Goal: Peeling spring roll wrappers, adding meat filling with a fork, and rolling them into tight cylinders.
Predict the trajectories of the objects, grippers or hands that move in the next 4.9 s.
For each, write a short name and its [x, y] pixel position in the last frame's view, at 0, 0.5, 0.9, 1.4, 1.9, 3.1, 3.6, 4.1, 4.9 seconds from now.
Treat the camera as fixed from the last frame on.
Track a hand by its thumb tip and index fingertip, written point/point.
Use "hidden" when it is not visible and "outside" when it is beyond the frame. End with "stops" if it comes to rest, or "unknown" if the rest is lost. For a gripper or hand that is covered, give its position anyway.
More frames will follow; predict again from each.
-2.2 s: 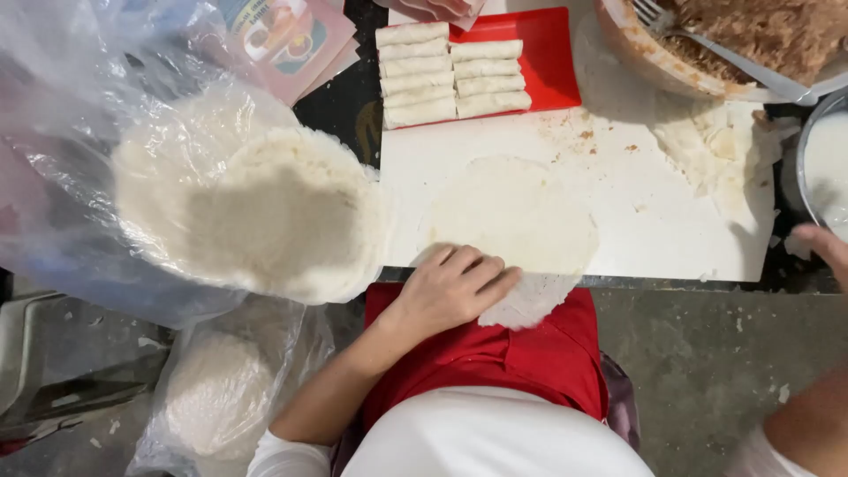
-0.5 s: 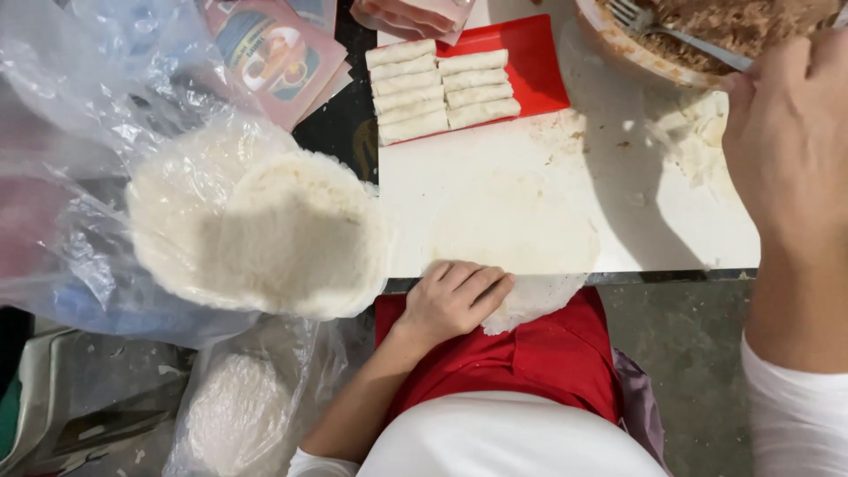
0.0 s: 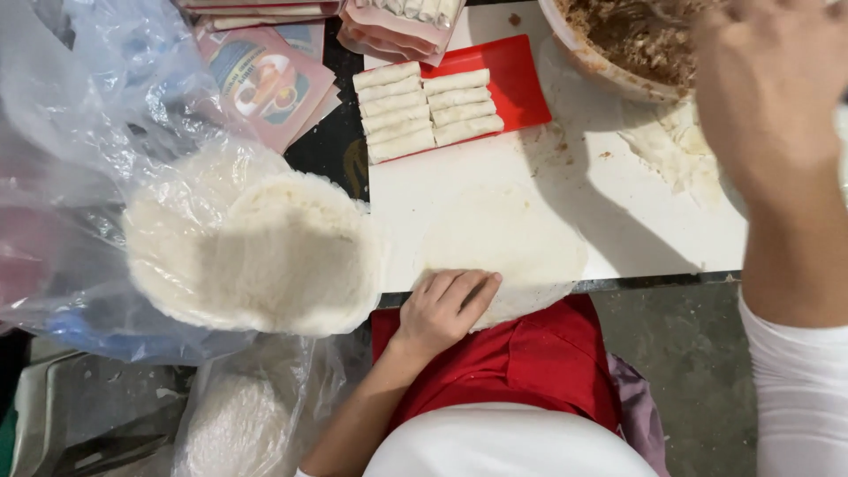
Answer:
metal fork: [669, 19] [762, 55] [724, 93] [552, 258] [513, 271] [681, 69] [679, 96] stops
spring roll wrapper: [504, 254] [503, 248] [501, 252] [492, 253] [491, 250] [498, 260] [493, 232] [483, 246] [507, 242]
left hand: [485, 273]/[496, 276] [490, 281]/[494, 275] [490, 276]/[499, 280] [475, 276]/[472, 261] [470, 273]/[467, 253] [483, 294]/[482, 299] [495, 255]/[486, 222] [461, 277]/[455, 256] [495, 271]/[498, 255]
right hand: [764, 11]/[735, 45] [767, 81]/[784, 107] [771, 124]/[760, 110] [645, 272]/[597, 248] [593, 274]/[544, 256] [726, 93]/[707, 77] [502, 260]/[507, 219] [524, 267]/[514, 267] [551, 279]/[543, 267]

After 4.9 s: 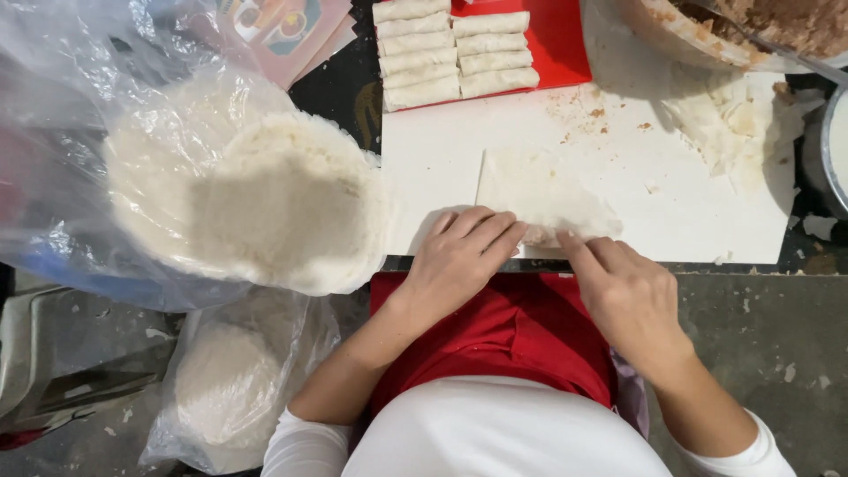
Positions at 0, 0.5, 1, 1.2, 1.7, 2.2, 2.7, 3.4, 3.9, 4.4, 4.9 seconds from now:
red tray of spring rolls: [485, 48] [485, 48] [485, 48] [485, 48] [485, 48] [485, 48] [486, 35] [474, 89] [461, 77] stops
spring roll wrapper: [533, 212] [516, 208] [516, 194] [518, 181] [526, 167] [528, 157] [519, 128] [485, 59] [480, 44] stops
thin stack of round wrappers: [299, 203] [299, 203] [299, 203] [299, 203] [299, 203] [299, 203] [299, 203] [299, 203] [282, 205] [275, 210] [450, 198]
left hand: [515, 243]/[520, 226] [506, 240]/[513, 192] [500, 220]/[490, 194] [498, 190]/[489, 186] [484, 155]/[488, 159] [497, 153]/[498, 150] [482, 47]/[481, 52] [499, 158]/[484, 58] [484, 385]/[502, 340] [441, 355]/[459, 283] [388, 272]/[437, 236]
right hand: [573, 256]/[566, 242] [524, 243]/[526, 218] [531, 222]/[536, 207] [539, 200]/[539, 189] [555, 169]/[545, 156] [560, 165]/[546, 156] [570, 154]/[545, 120] [540, 57]/[509, 47] [393, 220]/[358, 203] [381, 210]/[375, 210] [506, 273]/[497, 251]

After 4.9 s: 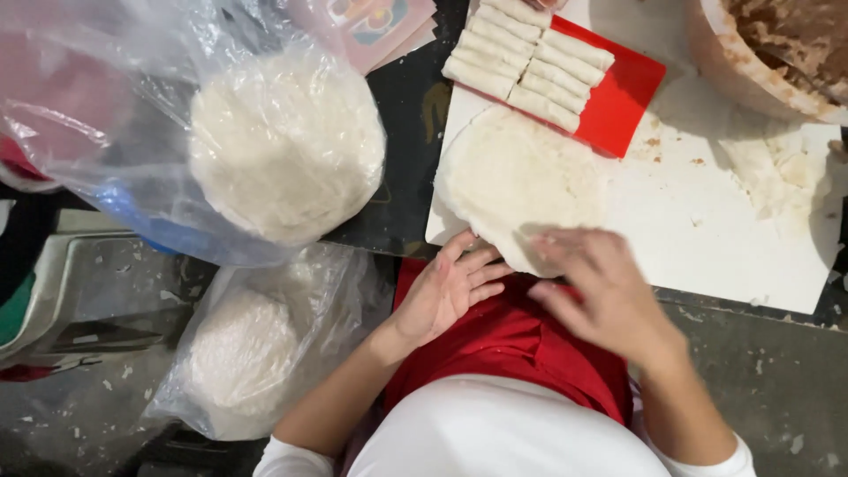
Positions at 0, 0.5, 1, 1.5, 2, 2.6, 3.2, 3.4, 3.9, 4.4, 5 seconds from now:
thin stack of round wrappers: [522, 188] [534, 201] [526, 202] [516, 228] [521, 249] [659, 210] [524, 208] [526, 205] [527, 222] [539, 213] [511, 212]
left hand: [437, 256]/[483, 232] [509, 287]/[473, 217] [505, 277]/[464, 218] [490, 256]/[462, 221] [495, 267]/[482, 243] [428, 251]/[431, 184] [462, 259]/[461, 234] [466, 258]/[467, 235] [460, 248]/[450, 216] [479, 263]/[469, 237] [502, 314]/[496, 229]
right hand: [548, 276]/[544, 253] [523, 282]/[521, 281] [511, 280]/[514, 259] [525, 273]/[520, 255] [542, 261]/[536, 237] [656, 226]/[689, 217] [491, 273]/[494, 236] [487, 281]/[485, 260] [531, 267]/[525, 259] [490, 265]/[491, 259] [539, 217]/[536, 195]

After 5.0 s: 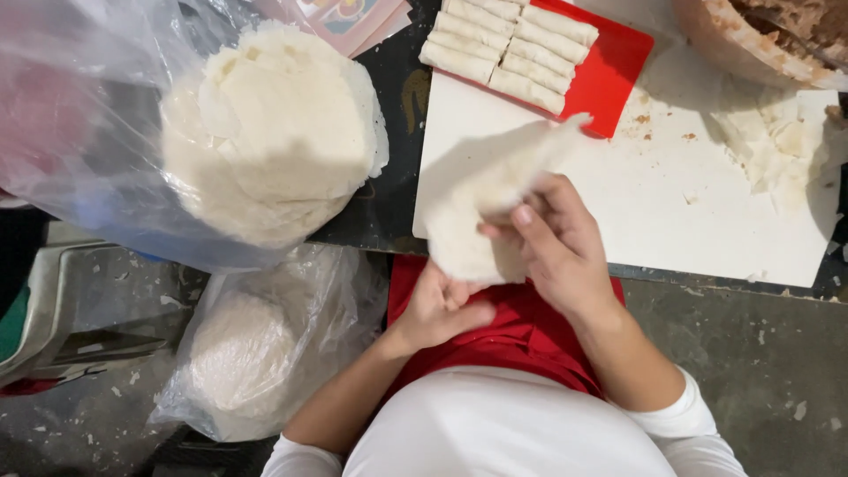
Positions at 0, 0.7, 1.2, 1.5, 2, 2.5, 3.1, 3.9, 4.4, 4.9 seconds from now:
thin stack of round wrappers: [493, 201] [507, 182] [511, 185] [502, 189] [510, 201] [510, 229] [513, 235] [304, 179] stops
spring roll wrapper: hidden hidden hidden hidden hidden hidden hidden [549, 229] [541, 208] [549, 230]
left hand: [490, 307]/[481, 219] [451, 238]/[446, 222] [468, 256]/[461, 242] [466, 253]/[461, 245] [457, 254]/[445, 228] [447, 256]/[448, 249] [470, 239]/[476, 226] [512, 193]/[501, 170] [530, 252]/[540, 239] [522, 244]/[539, 253]
right hand: [523, 205]/[519, 181] [480, 249]/[479, 242] [475, 249]/[480, 249] [482, 243]/[486, 241] [471, 253]/[471, 256] [563, 227]/[536, 230] [532, 242]/[531, 229] [621, 205]/[647, 166] unknown

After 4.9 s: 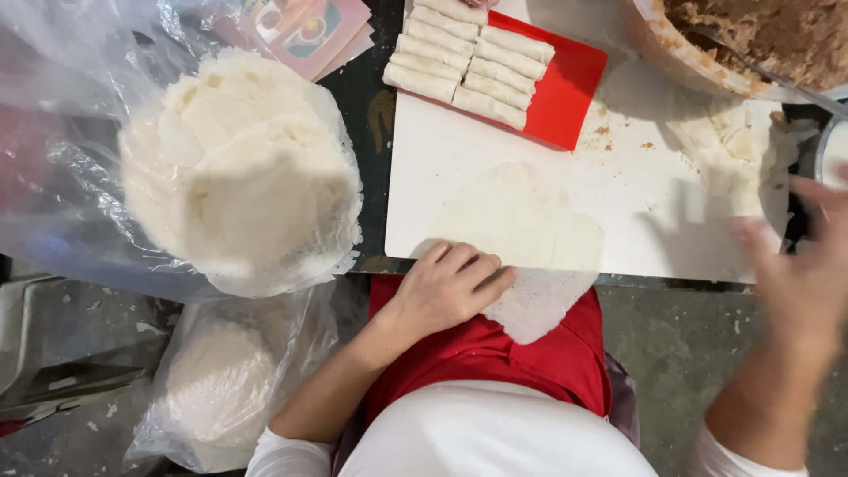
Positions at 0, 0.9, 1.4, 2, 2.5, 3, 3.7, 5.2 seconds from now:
metal fork: [779, 80] [779, 80] [774, 68] [802, 43] [790, 80] [607, 261] [580, 259] [798, 79]
spring roll wrapper: [517, 246] [518, 236] [523, 238] [522, 241] [522, 237] [525, 240] [520, 241] [506, 227]
left hand: [491, 261]/[508, 269] [500, 265]/[510, 272] [504, 264]/[511, 271] [507, 258]/[519, 268] [504, 258]/[513, 268] [517, 258]/[505, 251] [508, 274]/[515, 280] [462, 263]/[450, 230]

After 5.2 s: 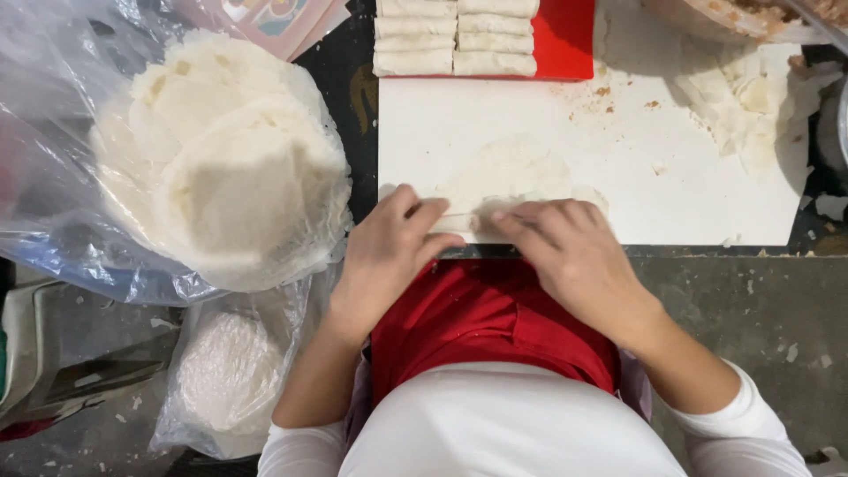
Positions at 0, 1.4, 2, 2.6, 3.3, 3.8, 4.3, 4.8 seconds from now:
red tray of spring rolls: [484, 29] [484, 29] [484, 29] [484, 29] [490, 25] [505, 121] stops
spring roll wrapper: outside outside outside outside outside [542, 98] hidden hidden
spring roll wrapper: [504, 199] [517, 178] [525, 168] [525, 143] [574, 63] [546, 78] [492, 79] hidden
pink printed packaging bag: [274, 16] [274, 16] [274, 16] [274, 16] [274, 16] [274, 16] [274, 16] outside
left hand: [459, 240]/[445, 206] [511, 203]/[508, 198] [499, 170]/[503, 160] [486, 149]/[500, 140] [555, 84]/outside [552, 196]/[526, 96] [465, 112]/[401, 32] [285, 33]/[280, 33]
right hand: [518, 237]/[502, 228] [537, 214]/[536, 202] [550, 175]/[546, 167] [556, 152]/[545, 141] [607, 87]/[603, 63] [575, 89]/[571, 73] [480, 148]/[487, 60] [436, 171]/[438, 76]

